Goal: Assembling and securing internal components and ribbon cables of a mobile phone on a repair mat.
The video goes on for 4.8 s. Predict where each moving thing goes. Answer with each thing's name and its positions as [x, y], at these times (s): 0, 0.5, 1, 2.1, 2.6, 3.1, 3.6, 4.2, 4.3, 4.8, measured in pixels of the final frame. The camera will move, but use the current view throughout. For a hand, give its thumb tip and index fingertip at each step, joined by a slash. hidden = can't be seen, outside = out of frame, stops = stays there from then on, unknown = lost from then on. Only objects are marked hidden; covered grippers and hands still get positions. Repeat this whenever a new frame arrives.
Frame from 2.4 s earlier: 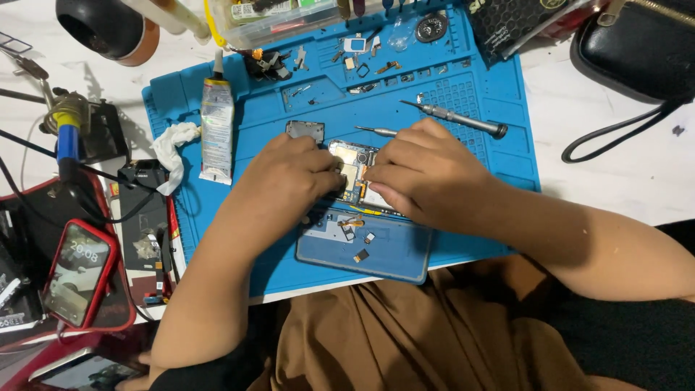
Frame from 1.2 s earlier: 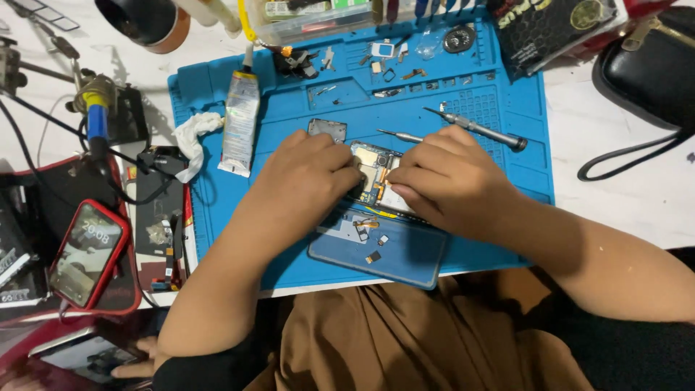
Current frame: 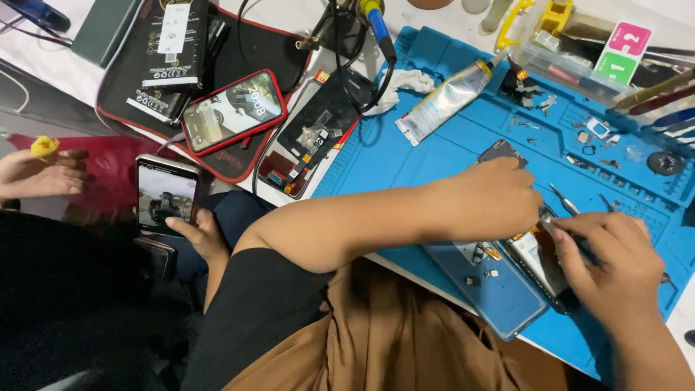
left hand: [504, 208]/[492, 228] [519, 205]/[500, 224] [517, 210]/[502, 228] [519, 211]/[509, 225] [518, 207]/[505, 225] [515, 206]/[505, 224] [518, 206]/[510, 223] [539, 212]/[520, 215] [539, 200]/[515, 207] [525, 162]/[526, 163]
right hand: [557, 232]/[556, 227] [560, 231]/[560, 226] [556, 230]/[558, 227] [553, 228]/[552, 231] [549, 229]/[547, 231] [549, 232]/[546, 232] [549, 233]/[546, 233] [550, 234]/[547, 234] [548, 238]/[545, 237] [561, 236]/[553, 236]

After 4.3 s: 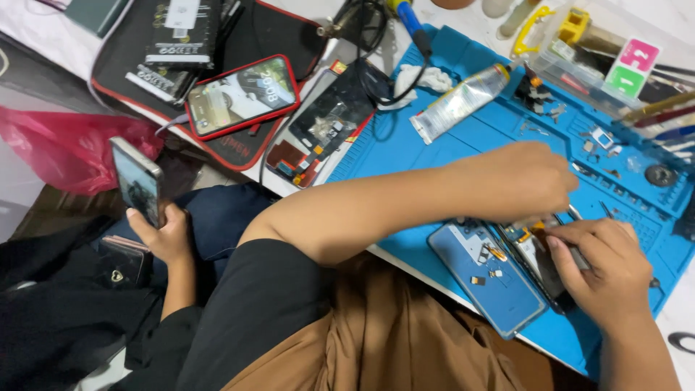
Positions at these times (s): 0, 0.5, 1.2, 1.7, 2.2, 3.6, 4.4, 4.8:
dark grey motherboard cover plate: [505, 155] [505, 155] [505, 155] [505, 155] hidden [521, 177] [532, 164] [547, 213]
left hand: [548, 201]/[526, 207] [538, 164]/[540, 164] [514, 183]/[514, 179] [508, 215]/[499, 209] [518, 183]/[521, 176] [507, 169]/[523, 154] [500, 179]/[558, 141] [509, 227]/[579, 195]
right hand: [555, 238]/[551, 238] [571, 237]/[562, 236] [528, 254]/[529, 257] [515, 271]/[518, 268] [524, 271]/[527, 274] [541, 256]/[542, 256] [594, 226]/[590, 225] [571, 234]/[587, 216]

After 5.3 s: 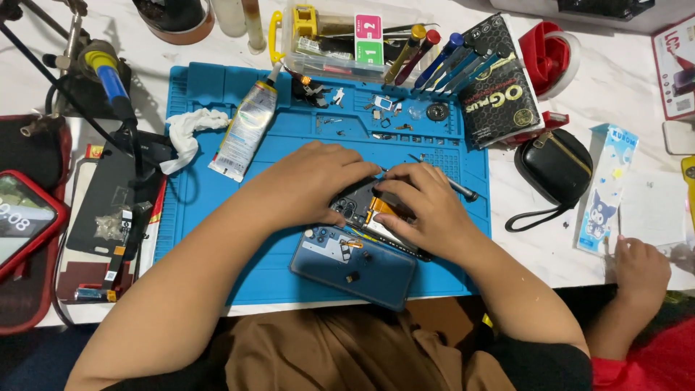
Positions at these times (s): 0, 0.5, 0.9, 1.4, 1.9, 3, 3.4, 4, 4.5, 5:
small square camera module: [366, 256] [366, 256] [366, 256] [366, 256] [366, 256] [366, 256] [366, 256] [366, 256] [367, 249] [362, 229]
left hand: [339, 228]/[373, 174] [340, 232]/[368, 179] [340, 230]/[369, 182] [338, 226]/[367, 183] [335, 221]/[362, 178] [332, 224]/[355, 185] stops
right hand: [376, 213]/[380, 188] [375, 216]/[374, 197] [374, 217]/[371, 202] [373, 216]/[369, 207] [375, 219]/[367, 206] [371, 222]/[360, 222] [375, 228]/[359, 228] [372, 232]/[363, 230] [366, 260]/[371, 252] [367, 227]/[366, 232]

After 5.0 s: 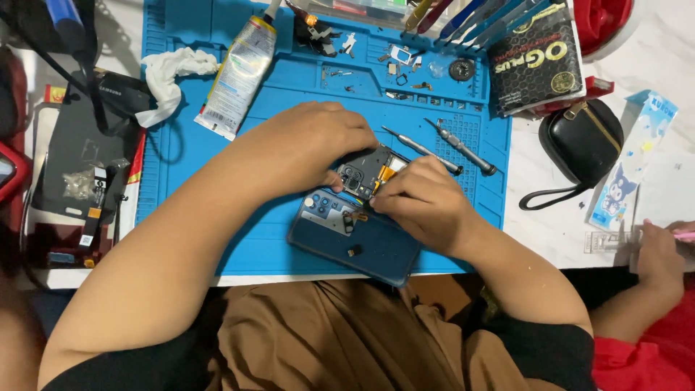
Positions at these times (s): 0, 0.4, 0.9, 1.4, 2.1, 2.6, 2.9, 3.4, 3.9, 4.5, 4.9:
dark grey motherboard cover plate: [363, 171] [362, 170] [362, 168] [362, 168] [362, 169] [354, 166] [351, 170] [362, 91] [366, 103] [368, 110] [369, 109]
small square camera module: [369, 203] [361, 189] [362, 187] [364, 184] hidden hidden hidden hidden hidden hidden hidden
left hand: [335, 192]/[366, 151] [332, 192]/[363, 154] [333, 190]/[364, 152] [335, 194]/[367, 149] [328, 192]/[364, 153] [327, 202]/[372, 133] [332, 198]/[380, 127] [350, 134]/[369, 40] [350, 140]/[377, 62] [352, 142]/[383, 69] [352, 143]/[382, 69]
right hand: [376, 202]/[374, 207] [365, 184]/[366, 191] [363, 184]/[360, 184] [366, 184]/[371, 191] [372, 189]/[371, 193] [363, 193]/[361, 192] [366, 182]/[365, 183] [343, 191]/[343, 194] [336, 191]/[335, 190] [338, 186]/[332, 183] [345, 181]/[332, 177]

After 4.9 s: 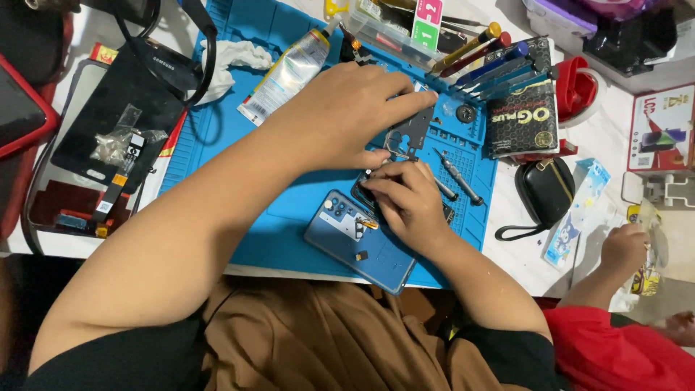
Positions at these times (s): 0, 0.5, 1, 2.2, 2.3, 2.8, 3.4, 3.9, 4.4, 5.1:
dark grey motherboard cover plate: [412, 127] [411, 122] [411, 125] [410, 128] [409, 127] [391, 115] [371, 121] stops
small dark camera module with gold connector: [362, 255] [362, 255] [362, 255] [362, 255] [362, 255] [362, 255] [362, 255] [362, 255] [359, 253] [375, 199]
left hand: [387, 153]/[433, 97] [388, 146]/[432, 88] [390, 145]/[430, 92] [389, 150]/[430, 98] [388, 148]/[427, 99] [372, 134]/[399, 92] [351, 138]/[371, 105] [344, 140]/[363, 107] stops
right hand: [375, 186]/[364, 181] [384, 184]/[360, 185] [389, 182]/[363, 187] [380, 186]/[361, 186] [391, 182]/[369, 179] [408, 178]/[402, 167] [406, 181]/[400, 168] [399, 192]/[396, 184] [372, 255]/[370, 247] [388, 194]/[379, 195]

